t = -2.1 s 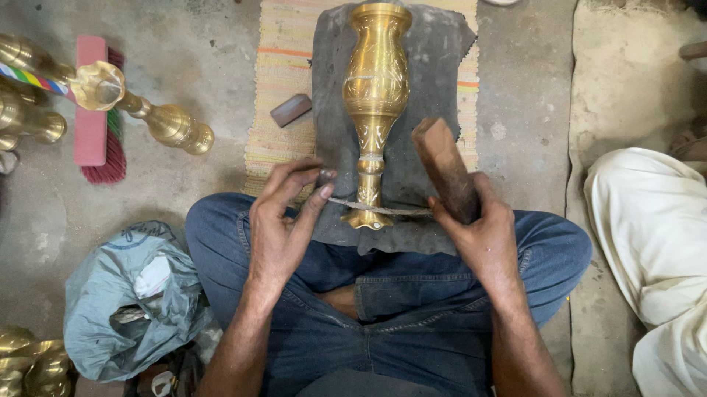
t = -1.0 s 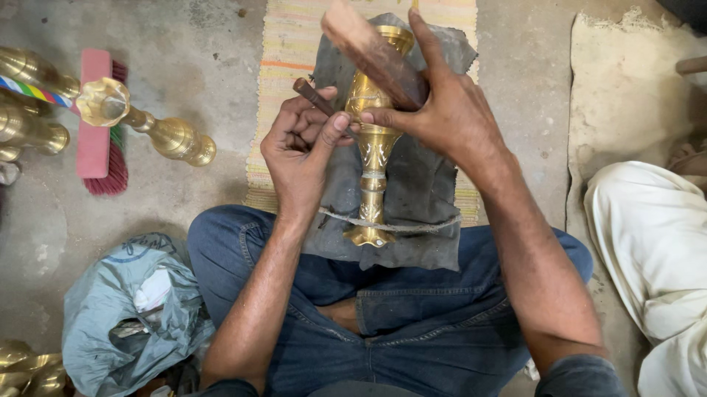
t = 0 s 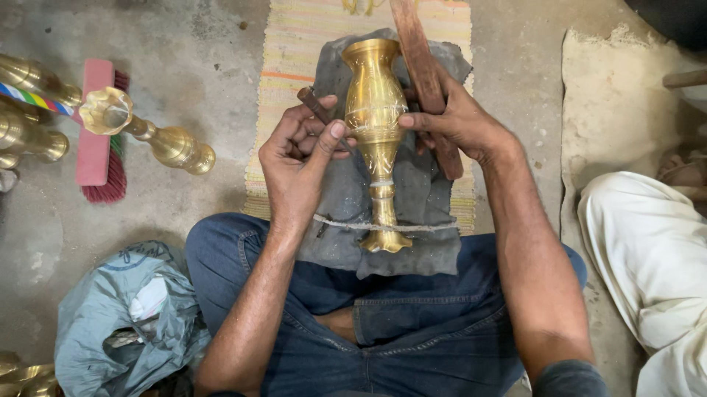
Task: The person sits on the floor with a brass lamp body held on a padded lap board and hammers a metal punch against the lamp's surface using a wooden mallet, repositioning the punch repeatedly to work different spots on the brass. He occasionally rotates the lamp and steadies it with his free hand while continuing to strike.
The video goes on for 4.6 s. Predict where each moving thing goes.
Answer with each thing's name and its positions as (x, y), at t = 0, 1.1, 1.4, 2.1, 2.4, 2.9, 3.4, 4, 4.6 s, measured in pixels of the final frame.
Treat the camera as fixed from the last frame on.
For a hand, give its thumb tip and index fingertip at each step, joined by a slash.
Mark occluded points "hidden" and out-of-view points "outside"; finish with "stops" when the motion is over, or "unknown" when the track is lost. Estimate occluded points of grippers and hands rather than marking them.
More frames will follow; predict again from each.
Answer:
wooden mallet stick: (426, 86) (432, 85) (390, 68) (403, 83) (432, 77) (469, 87) (471, 169) (500, 204) (442, 122)
metal punch: (324, 115) (337, 141) (337, 137) (368, 125) (377, 129) (368, 136) (291, 168) (296, 206) (370, 198)
engraved brass lamp body: (378, 143) (380, 142) (376, 143) (373, 144) (371, 144) (371, 144) (367, 163) (372, 211) (372, 192)
grey cloth-padded board: (387, 154) (387, 154) (387, 154) (387, 154) (387, 154) (387, 154) (382, 165) (380, 201) (385, 192)
grey cord loop: (387, 227) (387, 227) (387, 227) (387, 227) (387, 227) (387, 227) (378, 247) (382, 296) (388, 284)
left hand: (338, 127)/(330, 101) (352, 154)/(346, 131) (351, 152)/(346, 128) (378, 151)/(366, 117) (382, 152)/(372, 120) (375, 156)/(371, 130) (303, 172)/(312, 176) (304, 211)/(304, 204) (379, 210)/(376, 181)
right hand: (395, 122)/(406, 46) (392, 111)/(402, 44) (370, 129)/(393, 29) (373, 122)/(402, 38) (418, 123)/(450, 57) (462, 126)/(480, 106) (431, 190)/(446, 185) (461, 220)/(465, 220) (430, 164)/(459, 131)

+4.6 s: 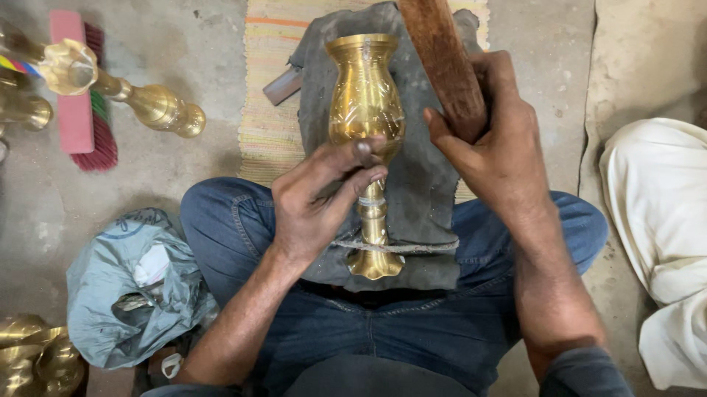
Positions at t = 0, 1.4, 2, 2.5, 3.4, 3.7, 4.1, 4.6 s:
wooden mallet stick: (447, 66) (469, 111) (472, 123) (469, 118) (470, 82) (467, 123) (463, 105) (466, 122)
left hand: (377, 171)/(372, 139) (378, 176)/(366, 139) (384, 174)/(376, 150) (382, 176)/(371, 147) (380, 177)/(374, 142) (382, 180)/(376, 157) (378, 178)/(370, 144) (381, 177)/(370, 150)
right hand: (433, 117)/(467, 77) (490, 129)/(498, 105) (502, 131)/(506, 99) (485, 116)/(505, 96) (491, 125)/(504, 93) (493, 133)/(501, 102) (494, 133)/(500, 96) (499, 127)/(500, 91)

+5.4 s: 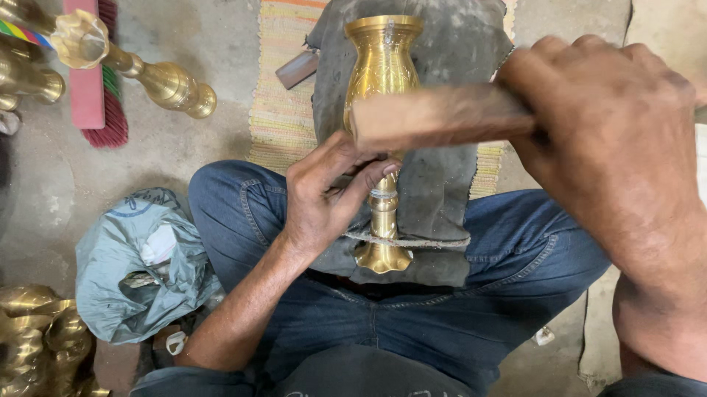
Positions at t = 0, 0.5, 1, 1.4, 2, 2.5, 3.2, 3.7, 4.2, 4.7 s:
wooden mallet stick: (481, 114) (469, 89) (461, 85) (473, 114) (456, 87) (470, 112) (466, 110) (458, 90) (469, 116) (420, 64)
metal punch: hidden (380, 143) (379, 142) (379, 142) (380, 141) hidden hidden (372, 147) (334, 139) (298, 132)
left hand: (391, 167)/(385, 146) (388, 168)/(379, 135) (389, 169)/(381, 131) (388, 169)/(378, 146) (388, 168)/(374, 138) (390, 170)/(383, 146) (388, 171)/(384, 147) (384, 173)/(380, 136) (383, 176)/(377, 151) (313, 141)/(302, 117)
right hand: (508, 121)/(523, 86) (495, 118)/(513, 82) (496, 115)/(513, 73) (502, 119)/(512, 83) (503, 113)/(512, 81) (511, 120)/(512, 85) (502, 120)/(509, 78) (489, 118)/(504, 85) (491, 124)/(497, 92) (385, 126)/outside

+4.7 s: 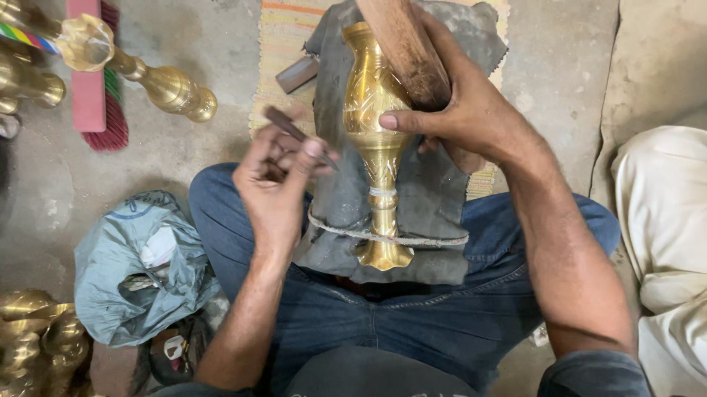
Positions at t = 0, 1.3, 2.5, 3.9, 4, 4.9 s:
wooden mallet stick: (418, 68) (481, 129) (505, 104) (477, 131) (507, 104) (473, 132)
metal punch: (298, 135) (397, 149) (403, 143) (402, 144) (402, 144) (395, 155)
left hand: (313, 143)/(302, 120) (397, 174)/(396, 136) (394, 178)/(395, 140) (395, 180)/(396, 144) (393, 178)/(395, 138) (394, 177)/(394, 146)
right hand: (384, 128)/(412, 7) (497, 128)/(523, 118) (505, 135)/(528, 120) (506, 131)/(529, 121) (505, 123)/(535, 119) (505, 140)/(526, 124)

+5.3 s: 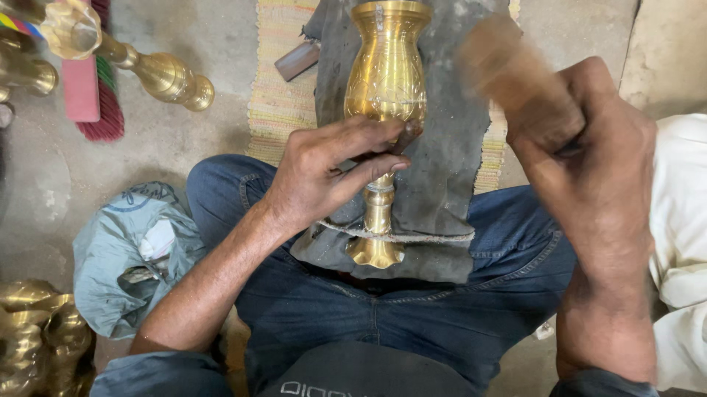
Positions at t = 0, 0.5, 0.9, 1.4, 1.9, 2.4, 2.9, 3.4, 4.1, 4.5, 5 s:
wooden mallet stick: (525, 88) (480, 122) (509, 100) (503, 94) (498, 96) (484, 121) (481, 124) (500, 97) (498, 90) (508, 82) (496, 89)
metal punch: (405, 138) (396, 150) (402, 138) (403, 136) (400, 134) (391, 148) (393, 141) (394, 135) (389, 131) (386, 133) (391, 136)
left hand: (395, 172)/(398, 136) (394, 170)/(394, 140) (393, 170)/(397, 133) (392, 169)/(393, 132) (391, 166)/(391, 130) (389, 167)/(390, 138) (389, 166)/(390, 135) (386, 164)/(389, 129) (385, 159)/(385, 125) (385, 160)/(389, 129) (392, 165)/(394, 131)
right hand: (511, 121)/(544, 103) (516, 135)/(537, 115) (510, 119)/(548, 100) (522, 133)/(540, 116) (515, 128)/(541, 111) (523, 127)/(544, 106) (521, 127)/(538, 106) (517, 115)/(550, 102) (521, 124)/(539, 109) (515, 117)/(550, 98) (515, 117)/(543, 100)

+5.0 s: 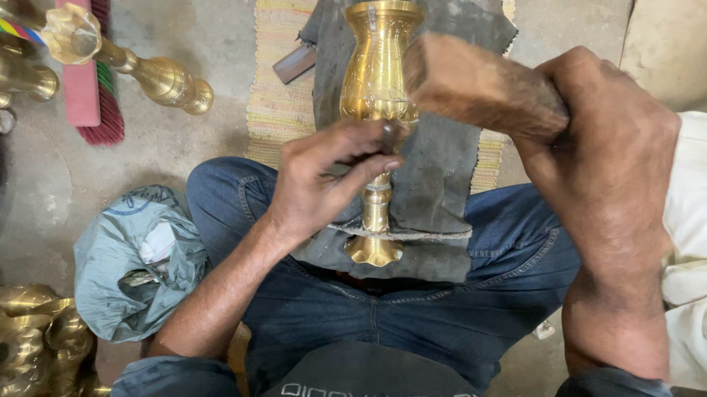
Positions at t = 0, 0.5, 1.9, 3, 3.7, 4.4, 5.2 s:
wooden mallet stick: (492, 88) (485, 117) (448, 67) (422, 48) (479, 113) (529, 96) (482, 124)
metal punch: (389, 137) (393, 147) (391, 302) (397, 126) (410, 128) (410, 130) (405, 136)
left hand: (390, 165)/(392, 131) (395, 168)/(393, 129) (352, 327)/(354, 293) (393, 160)/(393, 123) (403, 166)/(404, 124) stops
right hand: (511, 116)/(538, 99) (515, 122)/(542, 103) (409, 121)/(437, 1) (385, 118)/outside (491, 138)/(513, 101) (503, 135)/(534, 119) (501, 137)/(531, 120)

